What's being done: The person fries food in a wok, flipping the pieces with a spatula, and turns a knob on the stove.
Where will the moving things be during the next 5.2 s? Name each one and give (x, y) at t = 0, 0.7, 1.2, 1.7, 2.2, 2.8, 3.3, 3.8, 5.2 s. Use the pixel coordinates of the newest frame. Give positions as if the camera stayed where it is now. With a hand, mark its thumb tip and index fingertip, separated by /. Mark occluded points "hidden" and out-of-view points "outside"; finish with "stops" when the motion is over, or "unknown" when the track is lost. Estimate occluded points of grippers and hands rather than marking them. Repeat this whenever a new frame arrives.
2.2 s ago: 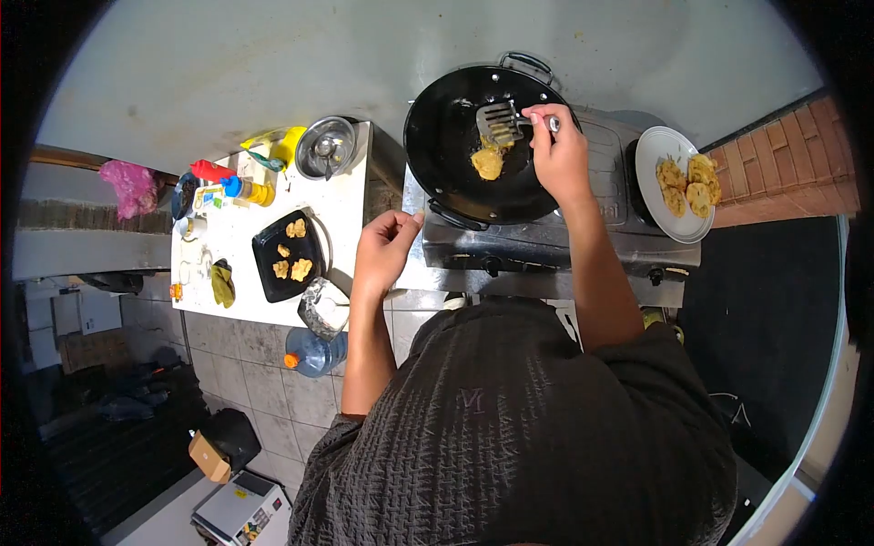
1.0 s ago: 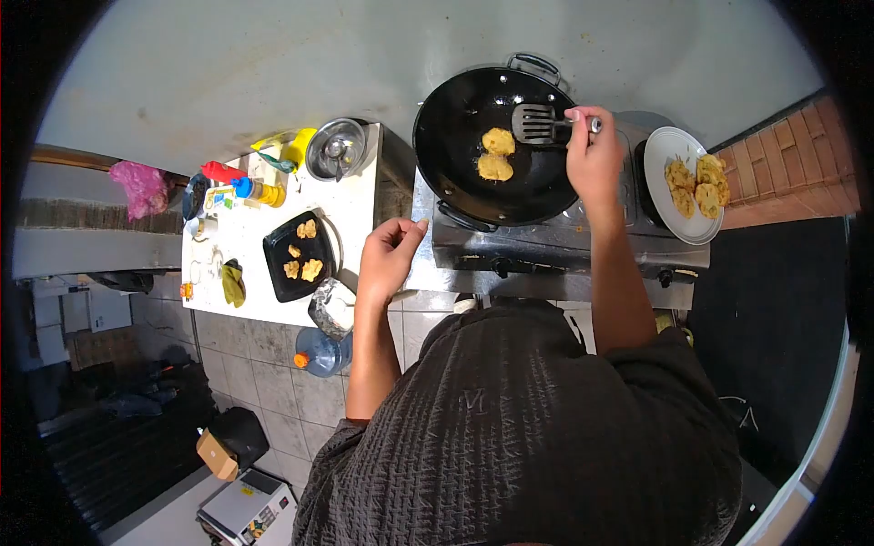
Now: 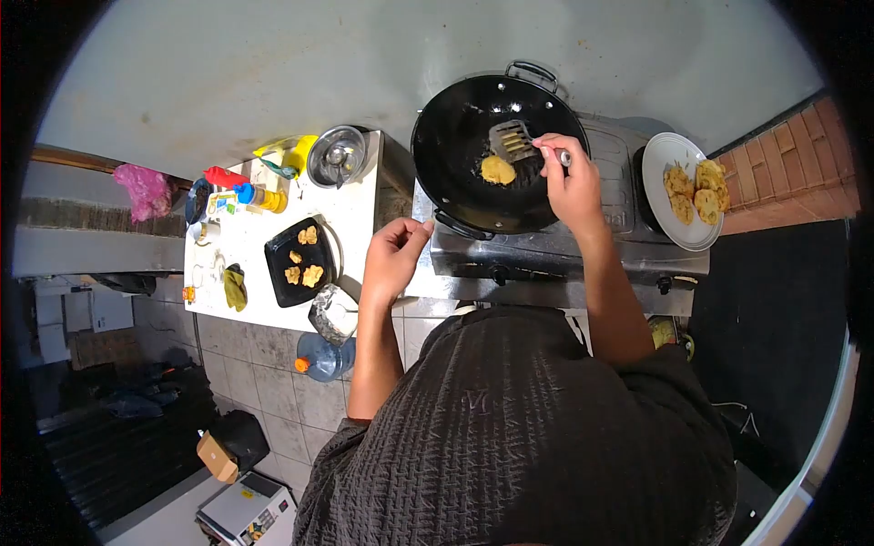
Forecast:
slotted metal spatula: (524, 143) (524, 151) (539, 159) (513, 138) (539, 132) (522, 123) (546, 138) (532, 136) (509, 138)
round golden fritter: (513, 141) (482, 139) (497, 160) (501, 134) (487, 152) (487, 152) (487, 152) (487, 152) (478, 159)
oval golden fritter: (497, 171) (497, 171) (497, 180) (486, 170) (486, 170) (486, 170) (486, 170) (486, 170) (512, 161)
right hand: (548, 150)/(549, 145) (557, 145)/(560, 144) (579, 145)/(579, 142) (536, 157)/(533, 149) (565, 148)/(561, 137) (548, 139)/(545, 130) (578, 143)/(575, 135) (564, 124)/(566, 123) (545, 134)/(547, 131)

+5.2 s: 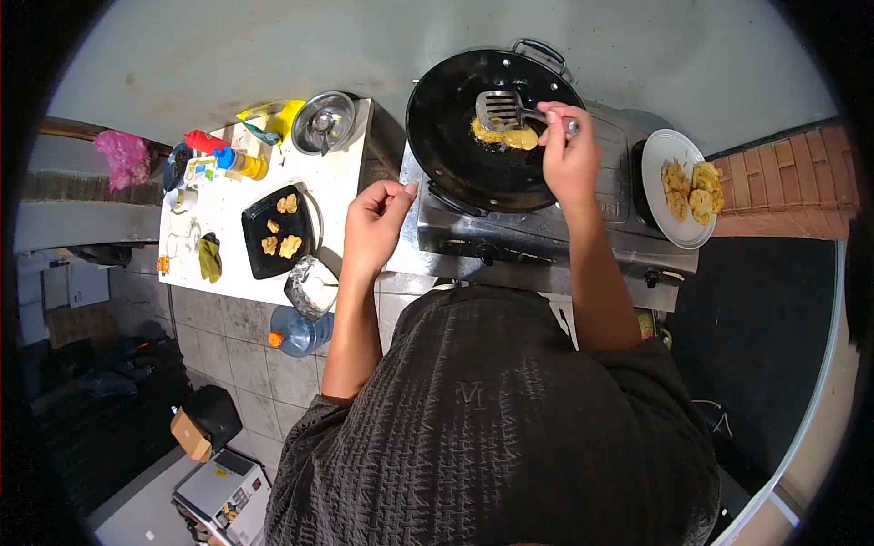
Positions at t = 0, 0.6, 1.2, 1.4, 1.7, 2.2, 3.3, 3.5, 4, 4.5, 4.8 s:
slotted metal spatula: (516, 113) (538, 126) (558, 129) (558, 125) (540, 131) (547, 118) (525, 125) (520, 128) (540, 126) (549, 124) (546, 131)
oval golden fritter: (519, 136) (510, 143) (503, 154) (503, 154) (502, 143) (512, 144) (509, 129) (504, 133) (522, 125) (510, 128) (510, 128)
left hand: (413, 187)/(411, 201) (411, 185)/(410, 199) (417, 182)/(415, 198) (418, 183)/(418, 197) (413, 185)/(412, 200) (411, 190)/(409, 205) (412, 191)/(410, 205) (409, 194)/(409, 207) (414, 194)/(414, 209) (424, 210)/(423, 222) (428, 214)/(425, 229)
right hand: (554, 113)/(557, 110) (591, 102)/(589, 104) (616, 123)/(615, 118) (613, 125)/(612, 120) (579, 129)/(579, 127) (583, 119)/(585, 117) (556, 118)/(560, 119) (555, 120)/(557, 122) (575, 132)/(578, 126) (571, 145)/(570, 138) (581, 165)/(582, 155)

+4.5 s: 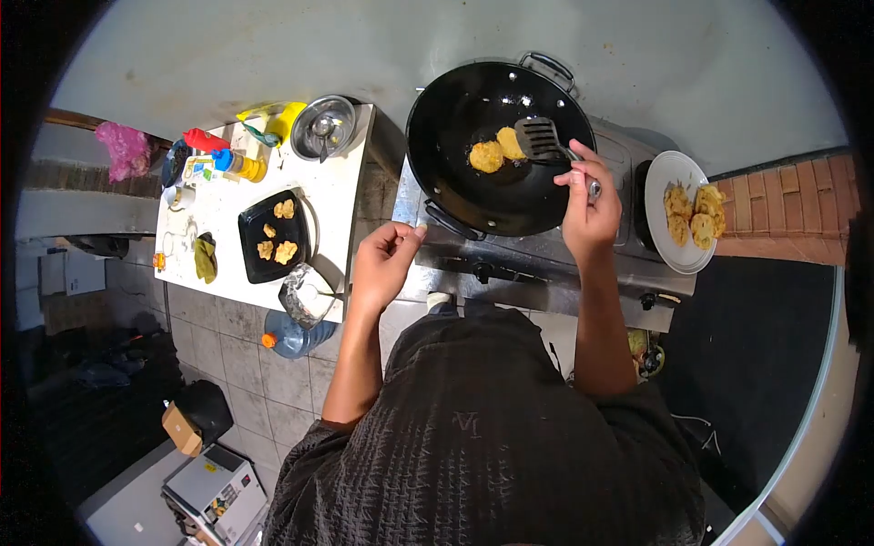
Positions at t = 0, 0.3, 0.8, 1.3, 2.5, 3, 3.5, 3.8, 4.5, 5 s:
slotted metal spatula: (553, 149) (550, 157) (535, 190) (580, 212) (530, 170) (525, 139) (522, 154) (544, 139) (527, 155) (527, 167)
left hand: (420, 231)/(418, 243) (424, 235)/(420, 249) (423, 232)/(417, 247) (467, 245)/(460, 261) (445, 231)/(442, 225) (437, 223)/(436, 221) (439, 216)/(435, 219) (439, 213)/(436, 214) (432, 221)/(430, 219) (446, 236)/(452, 223)
right hand: (575, 172)/(574, 164) (584, 195)/(586, 184) (577, 242)/(574, 235) (622, 257)/(620, 238) (564, 175)/(559, 159) (536, 141)/(539, 136) (543, 158)/(546, 156) (558, 154)/(560, 149) (552, 158)/(550, 154) (556, 170)/(554, 165)

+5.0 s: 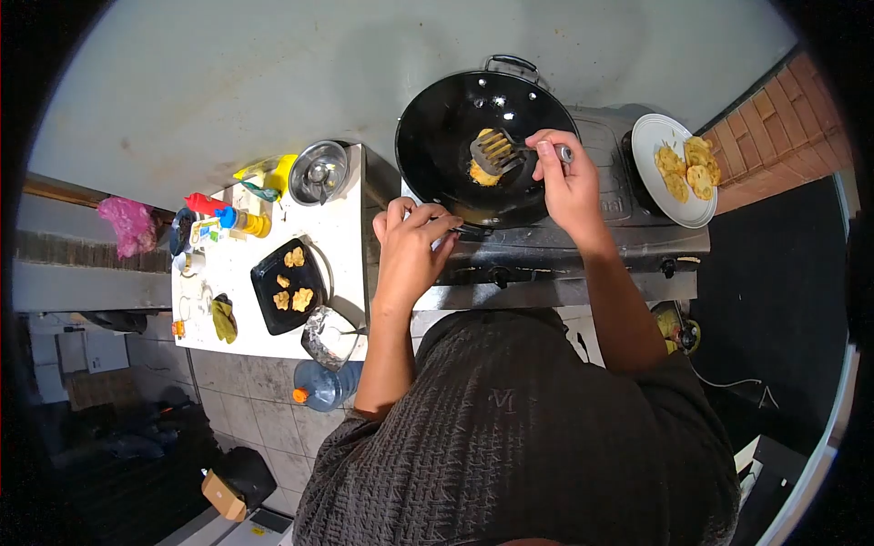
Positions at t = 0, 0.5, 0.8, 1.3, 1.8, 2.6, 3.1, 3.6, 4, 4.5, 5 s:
slotted metal spatula: (512, 150) (505, 144) (499, 138) (515, 129) (511, 129) (520, 146) (516, 148) (512, 143) (545, 123) (542, 134) (523, 141)
round golden fritter: (485, 171) (485, 171) (485, 171) (485, 171) (485, 171) (485, 171) (473, 171) (462, 169) (475, 171) stops
left hand: (453, 238)/(456, 223) (455, 237)/(458, 224) (460, 242)/(457, 224) (456, 243)/(449, 226) (457, 240)/(447, 227) (458, 225)/(452, 218) (454, 222)/(447, 217) (461, 226)/(454, 221) (462, 234)/(455, 229) (458, 245)/(452, 239) (446, 241)/(440, 236)
right hand: (540, 145)/(537, 142) (526, 142)/(523, 138) (527, 137)/(524, 134) (536, 129)/(533, 122) (529, 124)/(527, 122) (533, 147)/(537, 143) (554, 126)/(552, 134) (564, 118)/(561, 121) (571, 97)/(571, 103) (545, 83)/(557, 87) (535, 89)/(549, 97)

